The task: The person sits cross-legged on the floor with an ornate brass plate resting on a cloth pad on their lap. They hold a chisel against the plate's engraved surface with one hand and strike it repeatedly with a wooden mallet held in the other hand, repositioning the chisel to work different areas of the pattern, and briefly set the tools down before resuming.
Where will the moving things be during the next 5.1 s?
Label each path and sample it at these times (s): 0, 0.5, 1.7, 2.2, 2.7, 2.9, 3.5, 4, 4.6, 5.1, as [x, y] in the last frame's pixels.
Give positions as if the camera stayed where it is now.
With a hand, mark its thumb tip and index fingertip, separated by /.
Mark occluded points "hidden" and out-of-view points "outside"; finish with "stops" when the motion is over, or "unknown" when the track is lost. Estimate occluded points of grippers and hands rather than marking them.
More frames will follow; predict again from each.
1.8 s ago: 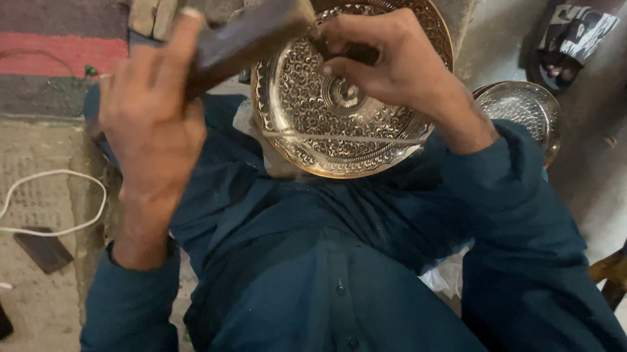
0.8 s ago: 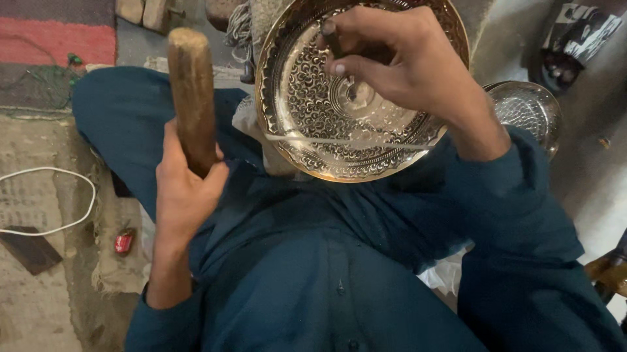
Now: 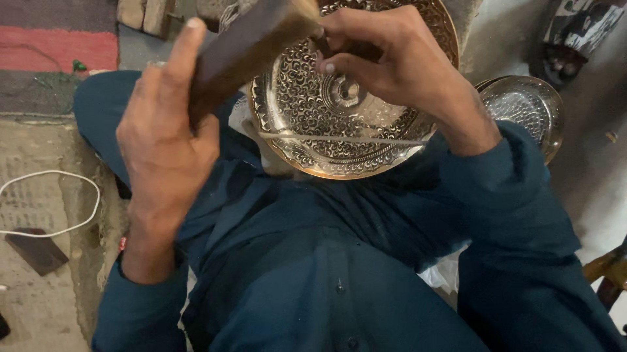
wooden mallet: [225, 70] [224, 77] [194, 196] [162, 206] [162, 206] [162, 206] [214, 188] [142, 161] [174, 138] [194, 120]
small metal chisel with red band: [324, 49] [325, 53] hidden hidden [429, 120] [433, 124] [486, 6] [340, 12] [319, 39] [317, 43]
ornate engraved brass plate: [350, 85] [350, 85] [350, 85] [345, 81] [334, 79] [339, 79] [347, 75] stops
left hand: [201, 112]/[183, 46] [196, 98]/[195, 30] [198, 170]/[196, 142] [255, 9]/outside [225, 81]/[217, 37] [230, 71]/[223, 26] [228, 199]/[211, 175] [191, 176]/[168, 160] [221, 173]/[194, 145] [226, 156]/[194, 116]
right hand: [324, 67]/[317, 37] [325, 69]/[326, 45] [337, 86]/[359, 56] [464, 69]/[463, 92] [413, 103]/[412, 119] [415, 107]/[413, 124] [490, 30]/[485, 3] [340, 31]/outside [322, 59]/[304, 26] [318, 63]/[308, 30]

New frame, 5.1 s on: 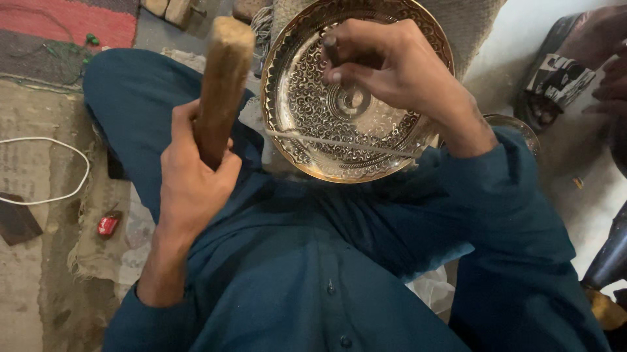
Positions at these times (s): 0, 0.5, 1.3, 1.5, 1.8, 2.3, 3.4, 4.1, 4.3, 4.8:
wooden mallet: [218, 106] [237, 93] [235, 81] [235, 78] [214, 68] [229, 59] [245, 74] [237, 62] [239, 64] [224, 32]
left hand: [231, 148]/[209, 105] [227, 134]/[212, 76] [213, 114]/[216, 48] [207, 115]/[221, 48] [209, 112]/[208, 47] [224, 108]/[195, 32] [211, 96]/[216, 38] [198, 92]/[220, 26] [202, 92]/[221, 25] [207, 90]/[200, 10]
right hand: [331, 76]/[327, 46] [330, 74]/[326, 47] [329, 79]/[332, 61] [329, 81]/[329, 61] [329, 83]/[327, 60] [327, 80]/[332, 57] [330, 79]/[333, 56] [334, 77]/[335, 54] stops

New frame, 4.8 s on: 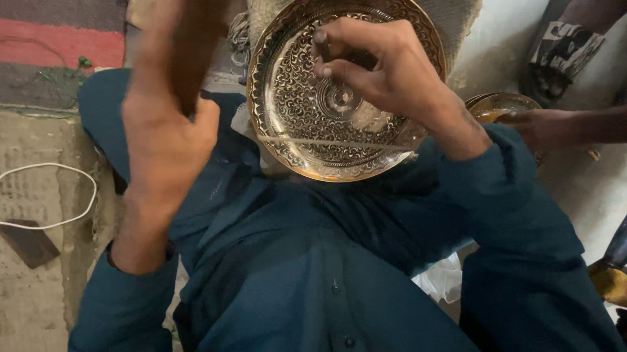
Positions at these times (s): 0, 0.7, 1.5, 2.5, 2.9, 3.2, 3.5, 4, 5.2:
wooden mallet: [191, 44] [215, 69] [212, 61] [205, 59] [209, 36] [209, 54] [201, 33] [185, 34] [209, 27]
left hand: [195, 101]/[174, 22] [192, 92]/[189, 27] [187, 88]/[201, 23] [182, 82]/[206, 20] [188, 89]/[195, 21] [184, 83]/[200, 15] [176, 82]/[198, 3] [183, 79]/[197, 6] [174, 71]/[212, 8]
right hand: [321, 69]/[323, 52] [321, 74]/[324, 47] [324, 73]/[326, 46] [328, 71]/[331, 50] [327, 71]/[331, 43] [329, 69]/[333, 47] [328, 71]/[333, 45] [332, 73]/[338, 52] [335, 69]/[339, 42]

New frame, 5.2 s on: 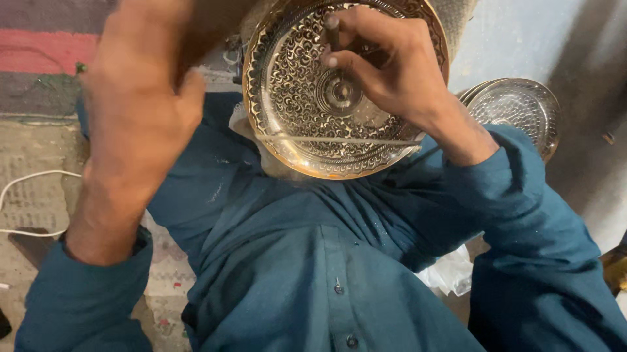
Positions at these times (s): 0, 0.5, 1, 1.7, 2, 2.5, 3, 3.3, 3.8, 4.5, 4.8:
wooden mallet: [201, 24] [202, 45] [196, 40] [190, 29] [189, 14] [173, 15] [182, 8] [195, 23] [180, 108] [214, 93] [204, 85]
small metal chisel with red band: [332, 39] [332, 40] [332, 44] [334, 41] [337, 38] [338, 42] [340, 41] [339, 40] [336, 34] [313, 50] [314, 51]
left hand: [168, 72]/[202, 5] [160, 76]/[195, 6] [171, 67]/[207, 4] [161, 62]/outside [166, 68]/[174, 0] [174, 60]/outside [171, 52]/outside [164, 40]/outside [211, 148]/[180, 114] [220, 140]/[187, 85] [214, 130]/[175, 76]
right hand: [334, 61]/[336, 33] [330, 61]/[339, 39] [329, 61]/[342, 40] [331, 61]/[343, 43] [336, 58]/[343, 32] [334, 63]/[342, 36] [335, 62]/[344, 31] [339, 59]/[349, 35] [337, 59]/[335, 21] [325, 69]/[312, 36] [321, 72]/[317, 50]

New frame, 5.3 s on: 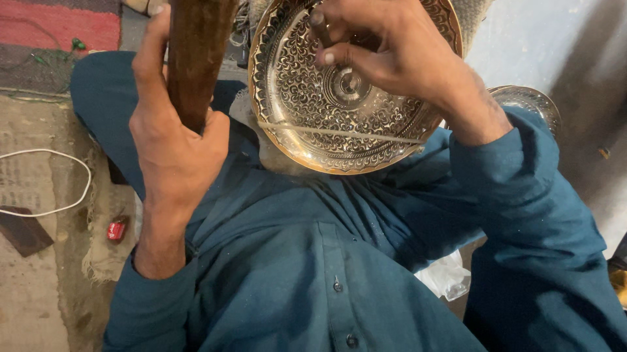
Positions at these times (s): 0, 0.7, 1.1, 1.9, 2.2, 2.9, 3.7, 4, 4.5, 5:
wooden mallet: [198, 54] [205, 50] [213, 64] [215, 58] [173, 36] [181, 147] [222, 207] [222, 207] [239, 198] [134, 185]
small metal chisel with red band: [322, 36] [325, 37] [328, 31] [328, 36] [325, 36] [541, 8] [421, 142] [419, 152] [532, 65] [367, 19]
ornate engraved brass plate: [353, 77] [353, 77] [353, 77] [353, 77] [353, 77] [353, 77] [344, 77] [340, 74] [350, 72] [350, 72]
left hand: [207, 106]/[163, 41] [199, 109]/[193, 37] [188, 102]/[194, 16] [191, 95]/[195, 21] [181, 93]/[172, 15] [179, 193]/[183, 153] outside [238, 60]/[233, 23] [234, 219]/[227, 189] [142, 209]/[120, 182]
right hand: [332, 57]/[324, 26] [327, 61]/[329, 29] [333, 58]/[331, 26] [332, 59]/[333, 29] [328, 61]/[331, 32] [522, 23]/outside [411, 132]/[407, 140] [406, 133]/[409, 138] [517, 79]/[528, 71] [361, 35]/outside

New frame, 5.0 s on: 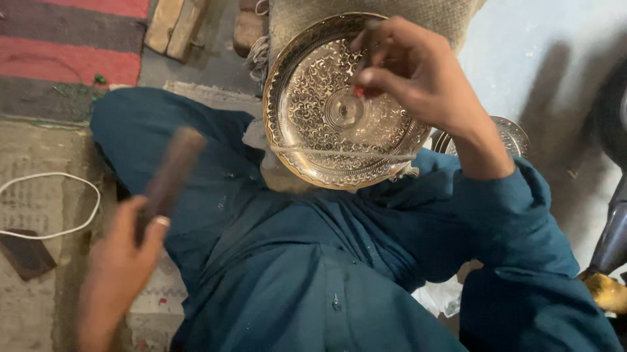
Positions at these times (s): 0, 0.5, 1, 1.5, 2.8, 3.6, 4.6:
wooden mallet: [159, 200] [202, 152] [231, 119] [249, 99] [245, 86] [257, 80] [254, 81]
small metal chisel with red band: [366, 63] [325, 71] [328, 76] [327, 76] [327, 73] [330, 78] [332, 72]
left hand: [163, 223]/[143, 199] [222, 181]/[207, 165] [239, 164]/[216, 127] [242, 142]/[222, 86] [238, 129]/[220, 71] [231, 122]/[220, 52] [243, 118]/[227, 63]
right hand: [362, 74]/[361, 44] [327, 95]/[318, 70] [333, 94]/[323, 67] [332, 93]/[321, 63] [329, 91]/[322, 64] [334, 93]/[330, 69] [336, 90]/[338, 68]

